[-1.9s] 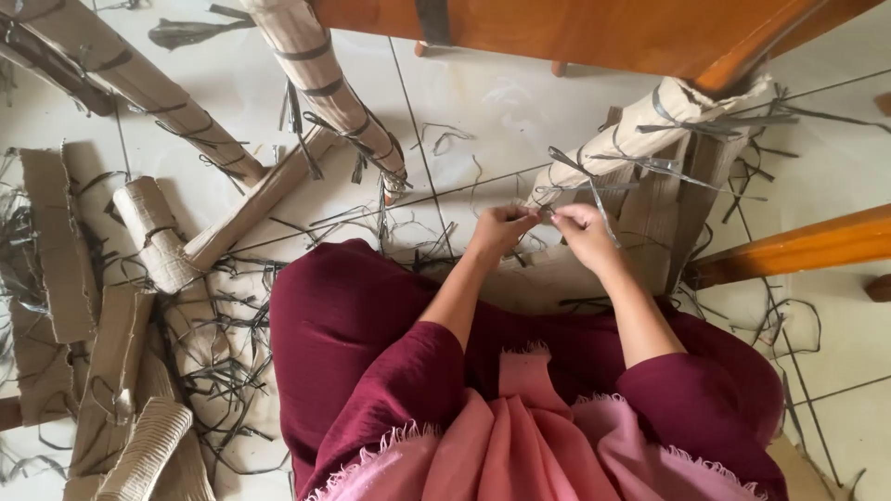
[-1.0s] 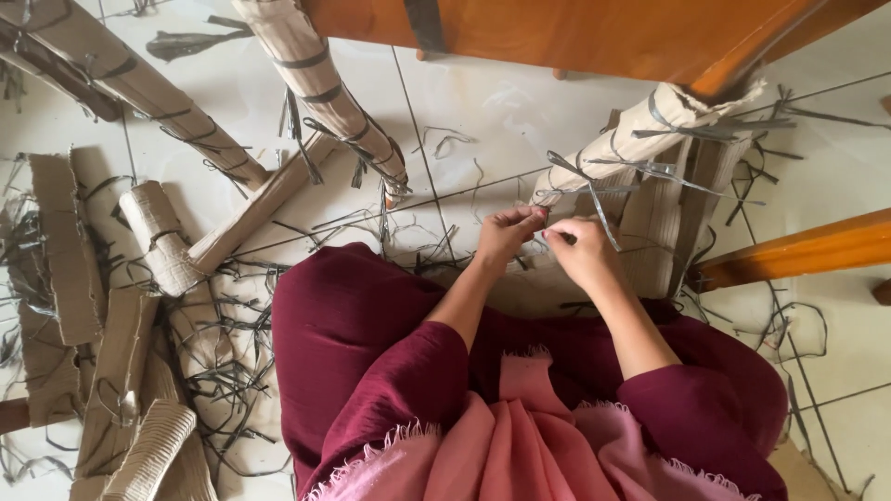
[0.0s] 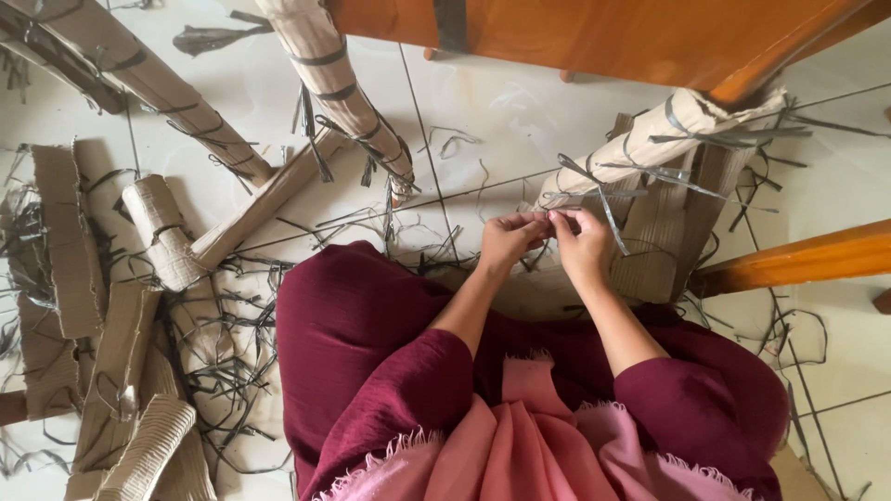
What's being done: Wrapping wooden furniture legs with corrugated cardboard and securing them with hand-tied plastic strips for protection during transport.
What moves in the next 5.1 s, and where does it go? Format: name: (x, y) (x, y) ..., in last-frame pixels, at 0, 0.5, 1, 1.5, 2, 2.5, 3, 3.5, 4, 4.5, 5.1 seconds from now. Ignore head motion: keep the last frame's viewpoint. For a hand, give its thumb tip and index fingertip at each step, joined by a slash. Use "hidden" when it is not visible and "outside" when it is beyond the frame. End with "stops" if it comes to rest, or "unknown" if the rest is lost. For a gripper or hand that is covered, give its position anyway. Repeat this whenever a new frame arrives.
gray plastic tying strip: hidden hidden hidden hidden hidden hidden hidden hidden hidden (599, 252) (559, 249)
left hand: (542, 224)/(540, 217) (541, 220)/(540, 217) (546, 220)/(548, 226) (518, 208)/(521, 212) (526, 241)/(538, 197) (537, 284)/(547, 260) (540, 304)/(555, 270) (541, 302)/(556, 270) (539, 294)/(553, 270) (601, 274)/(607, 232) (535, 229)/(538, 231)
right hand: (555, 216)/(558, 214) (557, 226)/(548, 218) (552, 225)/(550, 220) (567, 211)/(565, 215) (634, 249)/(626, 239) (595, 266)/(584, 236) (591, 263)/(569, 249) (600, 246)/(604, 236) (597, 235)/(594, 236) (615, 237)/(617, 212) (590, 262)/(591, 255)

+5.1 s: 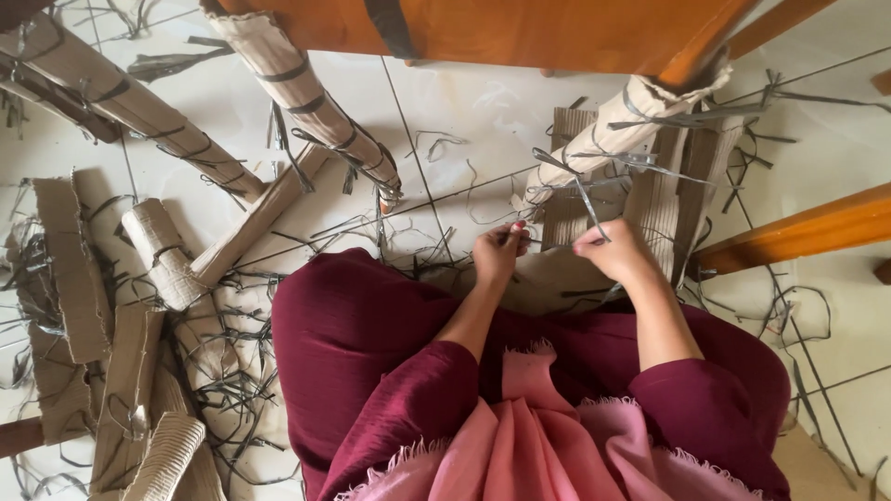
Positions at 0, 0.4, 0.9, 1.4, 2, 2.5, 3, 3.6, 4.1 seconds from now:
gray plastic tying strip: (543, 242) (528, 234) (533, 234) (531, 225) (529, 225) (540, 236) (533, 228) stops
left hand: (519, 225)/(522, 226) (526, 238)/(521, 201) (524, 235)/(519, 199) (525, 228)/(525, 211) (533, 238)/(533, 238) (537, 234)/(549, 224) (534, 228)/(537, 220) (516, 219)/(511, 213) (524, 230)/(524, 240)
right hand: (574, 252)/(575, 245) (609, 212)/(613, 204) (559, 205)/(567, 208) (557, 218)/(562, 223) (562, 216)/(559, 216) (552, 244)/(544, 242) (544, 234)/(535, 224) (546, 238)/(540, 235) (533, 241)/(529, 235)

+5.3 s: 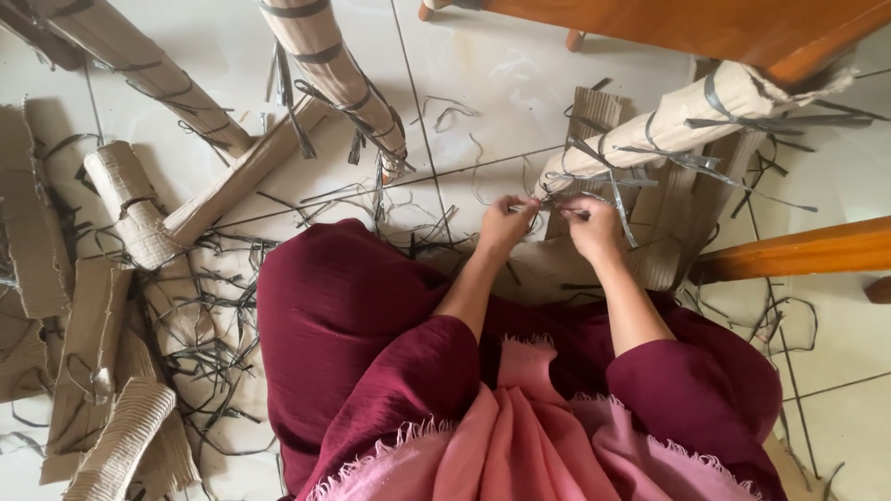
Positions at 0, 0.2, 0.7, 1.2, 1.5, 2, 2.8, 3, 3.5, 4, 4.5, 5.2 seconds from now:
right hand: (564, 215)/(562, 208) (559, 220)/(553, 210) (547, 225)/(544, 218) (540, 217)/(541, 211) (538, 211)/(540, 209) (544, 211)/(558, 203) (545, 206)/(553, 205) (552, 206)/(557, 206) (548, 226)/(549, 220) (547, 219)/(546, 222) (536, 210)/(538, 205) (537, 207)/(544, 205)

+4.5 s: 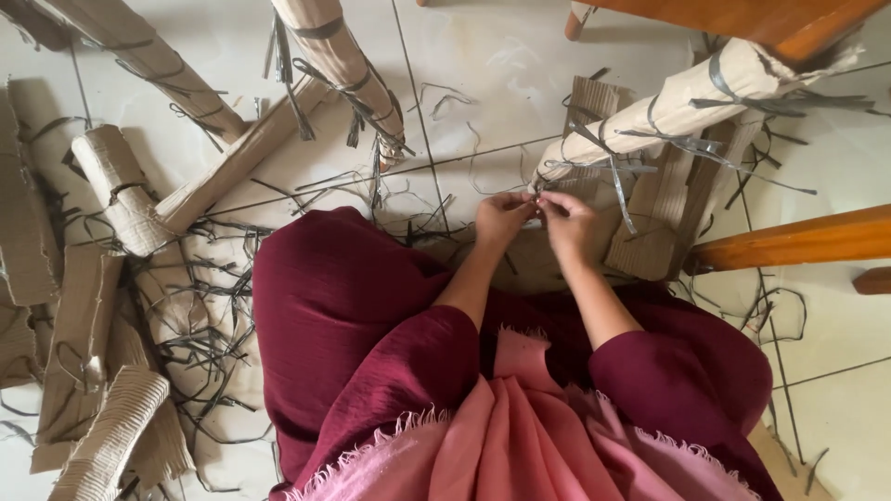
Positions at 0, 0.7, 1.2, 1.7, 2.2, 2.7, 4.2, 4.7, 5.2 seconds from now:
flat corrugated cardboard strip: (657, 193) (657, 193) (657, 193) (657, 193) (657, 193) (657, 193) (692, 164) (706, 184) (624, 207)
gray plastic tying strip: (537, 199) (534, 196) (533, 192) (534, 192) (539, 186) (532, 179) hidden hidden hidden
left hand: (535, 207)/(531, 198) (527, 198)/(527, 197) (529, 203)/(530, 197) (532, 202)/(529, 199) (525, 193)/(523, 190) (509, 258)/(502, 230) (668, 410)/(725, 432) (672, 365)/(722, 374) (508, 255)/(530, 249)
right hand: (537, 201)/(539, 196) (538, 198)/(545, 196) (535, 204)/(537, 197) (543, 202)/(547, 196) (563, 187)/(575, 178) (562, 298)/(560, 271) (666, 232)/(667, 225) (715, 235)/(717, 217) (608, 271)/(611, 248)

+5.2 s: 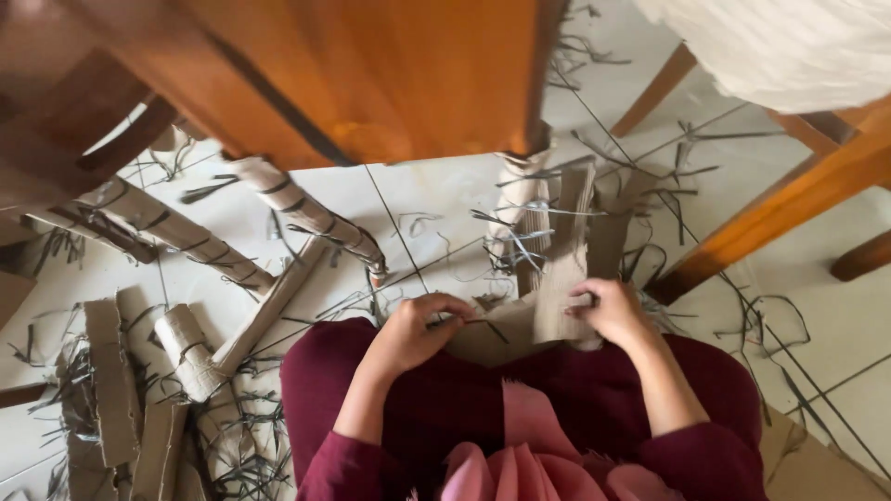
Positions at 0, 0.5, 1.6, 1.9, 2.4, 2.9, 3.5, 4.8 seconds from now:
long folded corrugated cardboard piece: (271, 303) (271, 303) (271, 303) (271, 303) (271, 303) (271, 303) (302, 318) (336, 316)
flat corrugated cardboard strip: (564, 262) (512, 305) (564, 278) (657, 310) (614, 325) (567, 311) (523, 297) (523, 297)
left hand: (456, 324)/(470, 315) (495, 363)/(509, 335) (453, 324)/(422, 289) (468, 346)/(479, 326) (308, 450)/(311, 443) (313, 492)/(296, 484) (321, 494)/(305, 496) (316, 490)/(301, 492)
right hand: (570, 316)/(567, 297) (502, 363)/(496, 352) (637, 329)/(635, 320) (708, 318)/(653, 286) (650, 319)/(644, 331) (380, 397)/(358, 378) (297, 360)/(272, 355) (315, 345)/(305, 347)

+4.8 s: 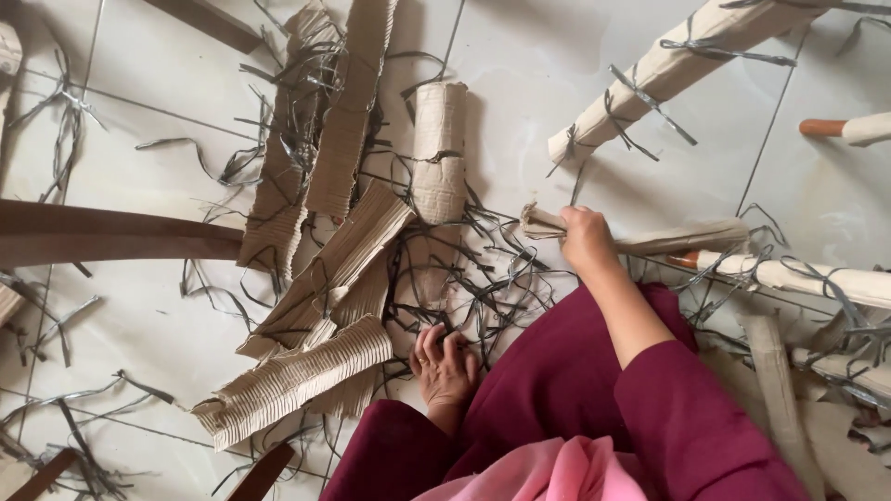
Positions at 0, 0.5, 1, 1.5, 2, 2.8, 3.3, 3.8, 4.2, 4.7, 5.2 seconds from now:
long folded corrugated cardboard piece: (633, 237) (697, 241) (729, 270) (670, 250) (706, 349) outside outside outside outside outside outside
left hand: (471, 353)/(460, 344) (466, 356)/(457, 344) (462, 357)/(451, 342) (456, 362)/(447, 354) (451, 370)/(442, 367) (546, 332)/(534, 308) outside outside outside outside outside
right hand: (571, 233)/(563, 226) (628, 255)/(627, 215) (693, 268)/(700, 256) (624, 289)/(620, 276) (708, 355)/(707, 371) outside outside outside outside outside outside

